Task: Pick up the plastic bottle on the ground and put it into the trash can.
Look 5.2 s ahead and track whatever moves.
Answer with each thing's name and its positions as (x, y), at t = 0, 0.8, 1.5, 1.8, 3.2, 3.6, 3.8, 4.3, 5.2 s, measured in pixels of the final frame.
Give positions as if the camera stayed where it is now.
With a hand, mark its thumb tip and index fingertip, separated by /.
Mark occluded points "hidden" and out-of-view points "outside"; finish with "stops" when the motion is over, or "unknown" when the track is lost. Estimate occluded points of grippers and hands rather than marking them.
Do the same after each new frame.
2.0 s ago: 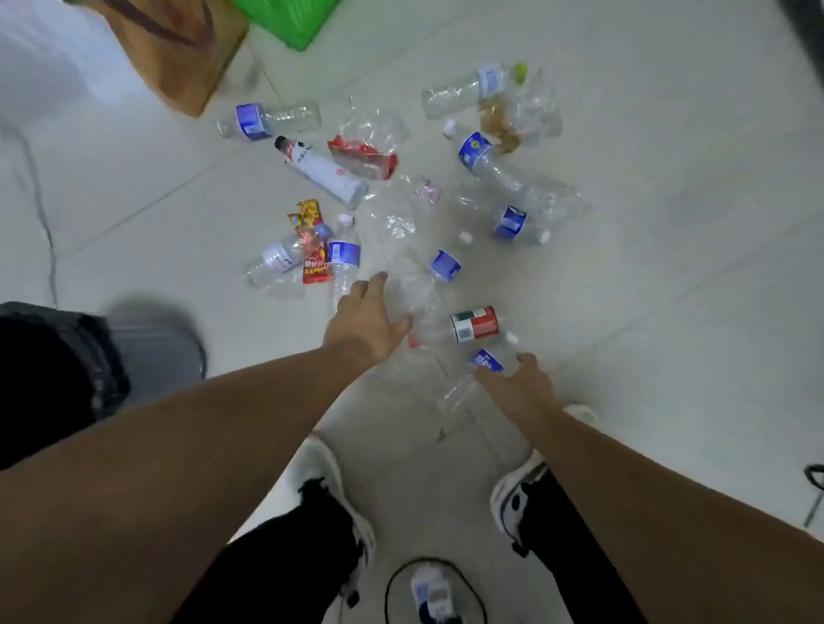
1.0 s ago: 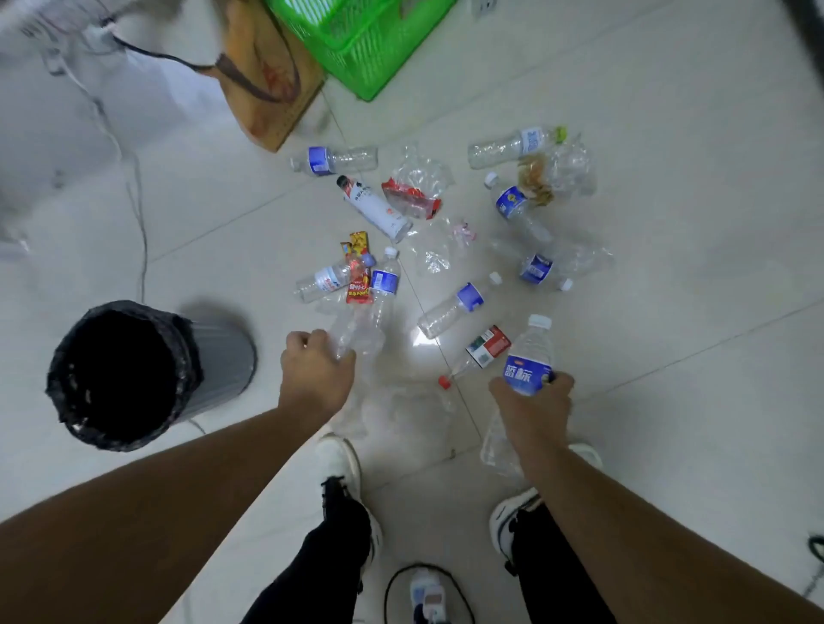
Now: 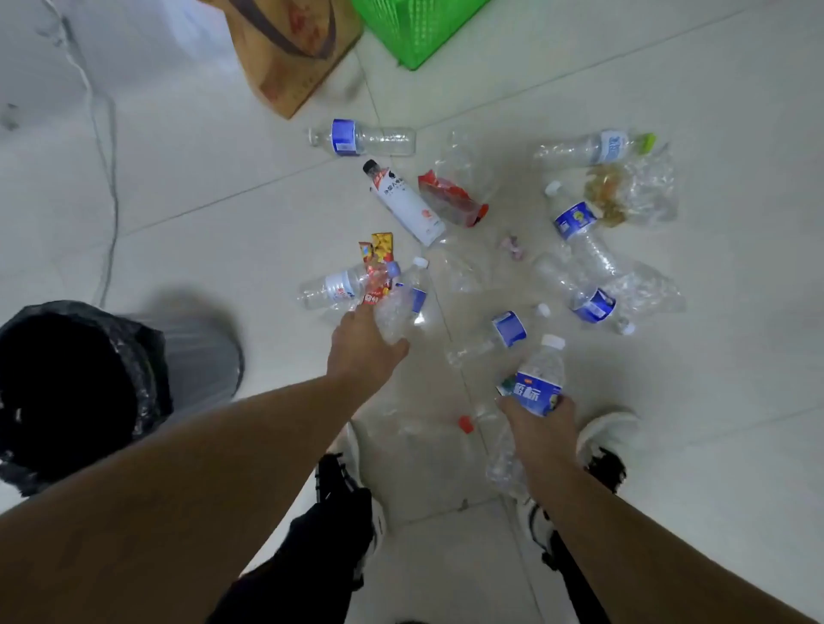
clear bottle with blue label and white cap: (530, 405) (465, 346) (33, 419) hidden hidden hidden hidden hidden hidden
crumpled clear plastic bag: (393, 315) (327, 341) outside (73, 420) (74, 395) stops
clear bottle with blue barcode label: (411, 296) (328, 309) outside hidden hidden hidden hidden hidden hidden
clear bottle with red label and red cap: (496, 399) (496, 399) (496, 399) (496, 399) (496, 399) (513, 388) (527, 384) (552, 390) (435, 492)
clear bottle with white label and blue cap: (342, 286) (342, 286) (342, 286) (342, 286) (342, 286) (356, 283) (354, 292) (283, 345) (299, 353)
left hand: (411, 340)/(378, 316) (351, 372)/(316, 355) outside outside (375, 328)/(353, 277) (357, 308)/(348, 272) (357, 316)/(340, 290) (297, 386)/(261, 354) (305, 397)/(273, 353)
right hand: (498, 398)/(537, 395) (428, 358)/(462, 334) outside/(63, 410) (37, 381)/(107, 357) (560, 378)/(590, 385) (495, 376)/(524, 392) (510, 369)/(543, 380) (516, 385)/(563, 360) (398, 498)/(450, 455)

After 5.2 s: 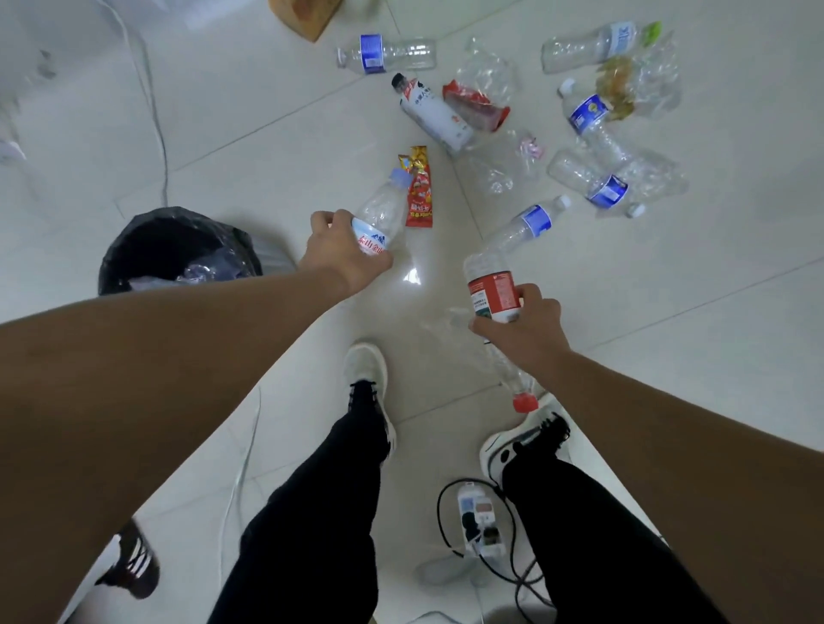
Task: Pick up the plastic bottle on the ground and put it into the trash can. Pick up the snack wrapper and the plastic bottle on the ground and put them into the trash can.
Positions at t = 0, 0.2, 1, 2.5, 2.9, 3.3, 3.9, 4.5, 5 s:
clear bottle with red label and red cap: (498, 322) (478, 337) (448, 296) hidden hidden hidden hidden hidden hidden
clear bottle with white label and blue cap: (376, 225) (394, 236) (351, 253) hidden hidden hidden hidden hidden hidden
red and yellow snack wrapper: (418, 188) (418, 188) (418, 188) (418, 188) (418, 188) (418, 188) (418, 188) (424, 162) (436, 19)
clear bottle with blue label and white cap: (527, 226) (527, 226) (527, 226) (527, 226) (527, 226) (527, 226) (527, 226) (560, 234) (682, 127)
flat transparent plastic bag: (453, 337) (453, 337) (448, 304) hidden hidden hidden hidden hidden hidden
left hand: (389, 255)/(354, 228) (407, 262)/(377, 238) (365, 283)/(331, 262) (222, 258)/(205, 243) (470, 199)/(416, 163) (498, 205)/(448, 169) (457, 184)/(418, 161) (435, 184)/(429, 177) (461, 42)/(445, 41)
right hand: (472, 323)/(507, 294) (457, 341)/(489, 313) (418, 303)/(454, 282) (335, 252)/(371, 214) (672, 237)/(689, 200) (710, 228)/(724, 194) (539, 198)/(575, 219) (548, 204)/(575, 201) (653, 75)/(675, 80)

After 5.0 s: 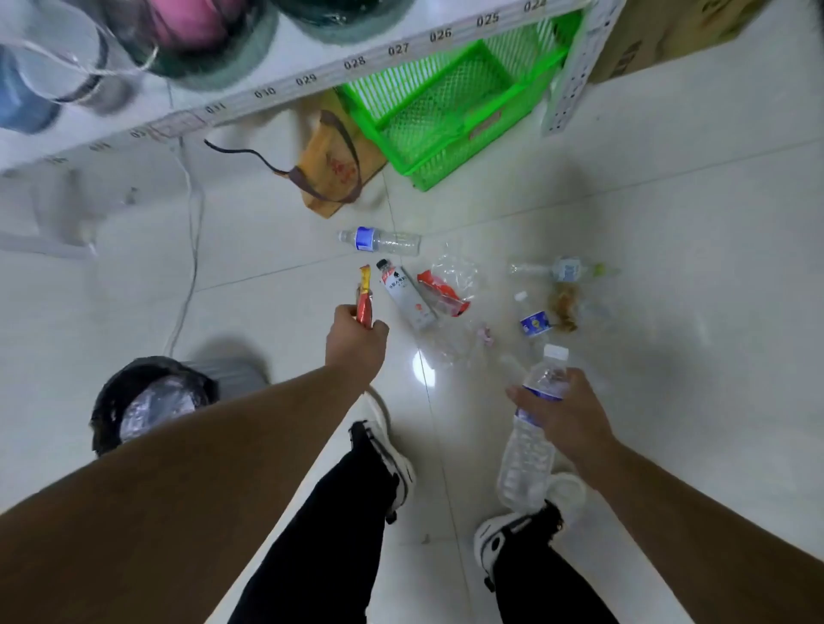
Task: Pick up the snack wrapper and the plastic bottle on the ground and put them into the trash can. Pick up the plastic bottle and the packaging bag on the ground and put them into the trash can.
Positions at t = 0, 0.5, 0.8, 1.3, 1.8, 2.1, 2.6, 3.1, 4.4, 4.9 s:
red and yellow snack wrapper: (364, 299) (393, 283) (392, 280) (341, 207) (221, 339) (106, 444) (112, 438) (82, 430) hidden hidden
clear bottle with blue label and white cap: (534, 427) (492, 343) (495, 334) (478, 264) (373, 402) (254, 462) (162, 461) (107, 444) hidden hidden
white bottle with black cap: (407, 296) (407, 296) (402, 284) (356, 213) (246, 358) (133, 456) (119, 452) (95, 455) hidden hidden
left hand: (375, 323)/(365, 317) (417, 292)/(391, 301) (424, 293)/(395, 297) (369, 249)/(339, 226) (269, 376)/(237, 354) (161, 465)/(129, 453) (128, 439)/(94, 424) (58, 455)/(54, 436) (450, 448)/(442, 385) (463, 396)/(468, 346)
right hand: (506, 390)/(542, 380) (471, 315)/(492, 310) (479, 305)/(498, 304) (435, 213)/(484, 214) (321, 344)/(359, 346) (190, 412)/(233, 407) (107, 431)/(168, 425) (94, 448)/(156, 411) (564, 556)/(615, 521) (533, 452)/(579, 431)

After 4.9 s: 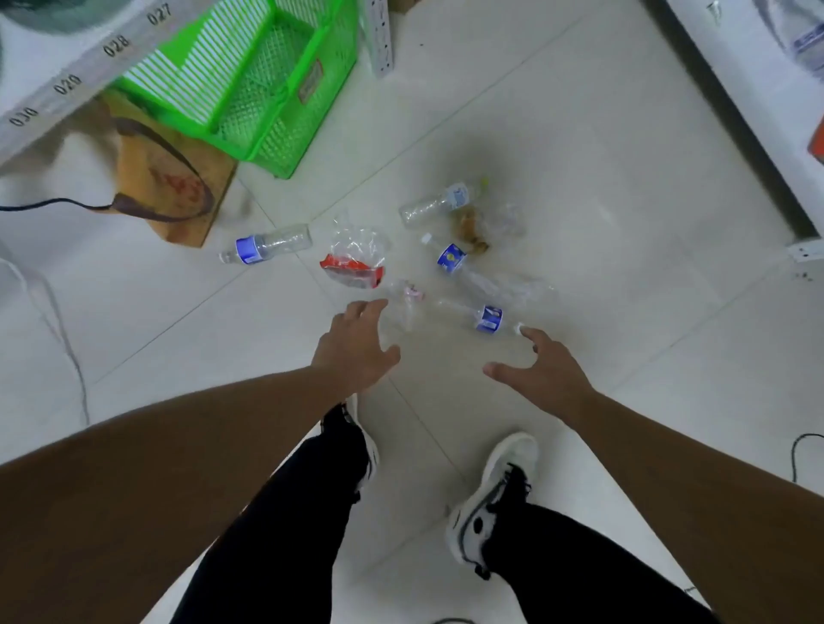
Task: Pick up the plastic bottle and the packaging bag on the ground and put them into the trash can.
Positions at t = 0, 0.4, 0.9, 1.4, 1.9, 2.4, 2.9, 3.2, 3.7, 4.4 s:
small clear plastic wrapper: (397, 306) (397, 306) (377, 314) hidden hidden hidden hidden hidden hidden hidden
clear packaging bag with red strip: (354, 259) (354, 259) (354, 259) (354, 259) (364, 252) (373, 268) (344, 287) (340, 287) (258, 344) outside
clear bottle with dark blue label: (479, 316) (479, 316) (463, 324) (500, 251) (449, 257) (443, 283) (498, 256) (509, 256) (417, 311) (88, 549)
clear bottle with blue and yellow label: (460, 266) (460, 266) (460, 266) (460, 266) (460, 266) (449, 291) (436, 296) stops
left hand: (398, 349)/(383, 300) (402, 326)/(410, 287) (360, 317)/(373, 305) (303, 231)/(292, 240) (364, 250)/(356, 245) (363, 258)/(360, 251) (326, 259)/(321, 247) (311, 252)/(300, 238) (182, 349)/(164, 339) outside
right hand: (483, 367)/(518, 330) (461, 339)/(469, 306) (454, 348)/(475, 324) (482, 283)/(514, 259) (444, 279)/(463, 256) (448, 301)/(457, 271) (496, 294)/(521, 254) (496, 305)/(538, 265) (378, 366)/(425, 319) outside/(35, 583)

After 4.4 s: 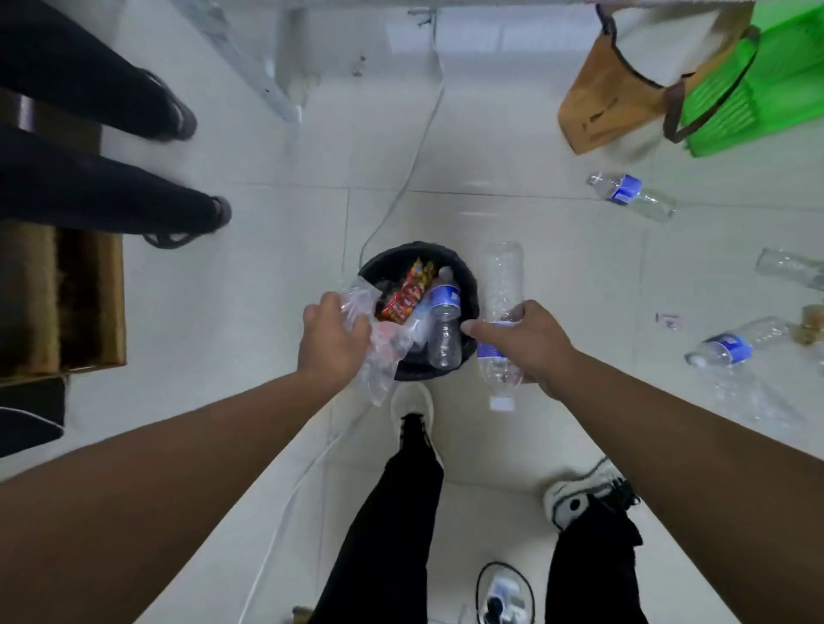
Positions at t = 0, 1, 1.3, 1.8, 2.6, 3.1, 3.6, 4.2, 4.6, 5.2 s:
clear packaging bag with red strip: (380, 341) (367, 296) stops
clear bottle with dark blue label: (500, 325) (420, 298) stops
clear bottle with blue and yellow label: (739, 345) (739, 345) (739, 345) (739, 345) (764, 348) (820, 324) outside (674, 271) (777, 280) outside
long clear plastic bag: (757, 396) (757, 396) (757, 396) (757, 396) (755, 405) outside outside (783, 269) outside outside
clear bottle with green cap: (792, 268) (792, 268) (792, 268) (792, 268) (792, 268) (792, 268) (792, 268) (788, 267) outside outside
left hand: (361, 314)/(347, 312) (481, 317)/(477, 279) (669, 353)/(670, 309) outside (765, 372)/(763, 333) outside outside/(811, 275) (707, 282)/(663, 256) outside/(756, 261) outside
right hand: (462, 325)/(504, 325) (642, 356)/(637, 359) outside/(813, 453) outside (747, 421)/(764, 405) outside outside (792, 286)/(812, 262) outside outside

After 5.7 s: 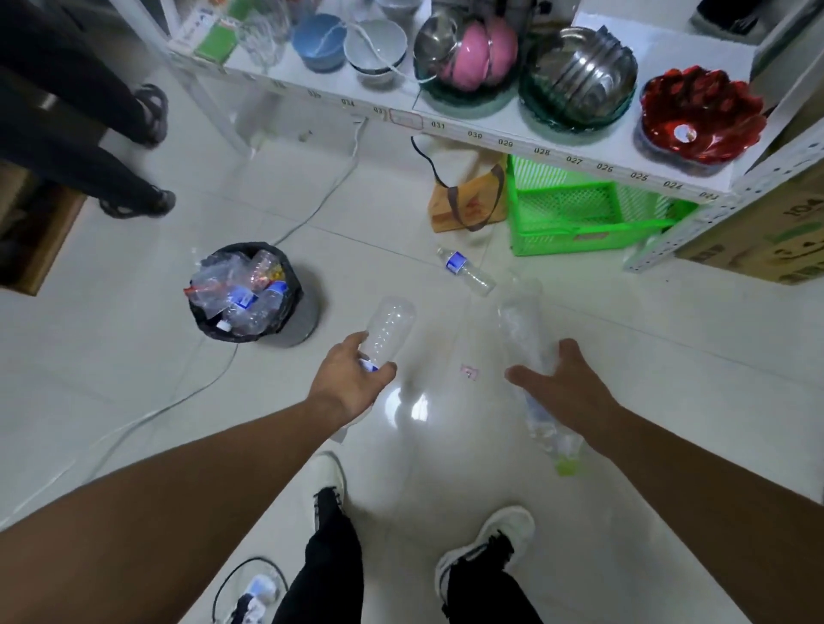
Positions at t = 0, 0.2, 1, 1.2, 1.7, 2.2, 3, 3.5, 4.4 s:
clear bottle with blue and yellow label: (376, 351) (327, 358) (108, 331) (131, 328) (164, 302) (181, 269) (219, 277) (204, 266) (204, 266)
long clear plastic bag: (525, 337) (479, 344) (268, 318) (269, 305) (306, 292) (284, 284) (284, 301) (290, 315) (290, 315)
clear bottle with green cap: (541, 392) (494, 396) (264, 358) (266, 345) (299, 324) (274, 305) (252, 299) (240, 306) (240, 306)
left hand: (393, 362)/(368, 332) (345, 364)/(322, 336) (126, 335)/(127, 324) (150, 333)/(141, 319) (186, 304)/(163, 304) (201, 277)/(184, 275) (229, 282)/(222, 287) (197, 249)/(197, 250) (275, 264)/(276, 249)
right hand: (504, 367)/(542, 362) (456, 371)/(492, 369) (228, 339)/(269, 337) (235, 328)/(271, 326) (275, 299)/(303, 307) (255, 284)/(278, 293) (252, 266)/(278, 295) (280, 273)/(297, 299) (365, 358)/(384, 371)

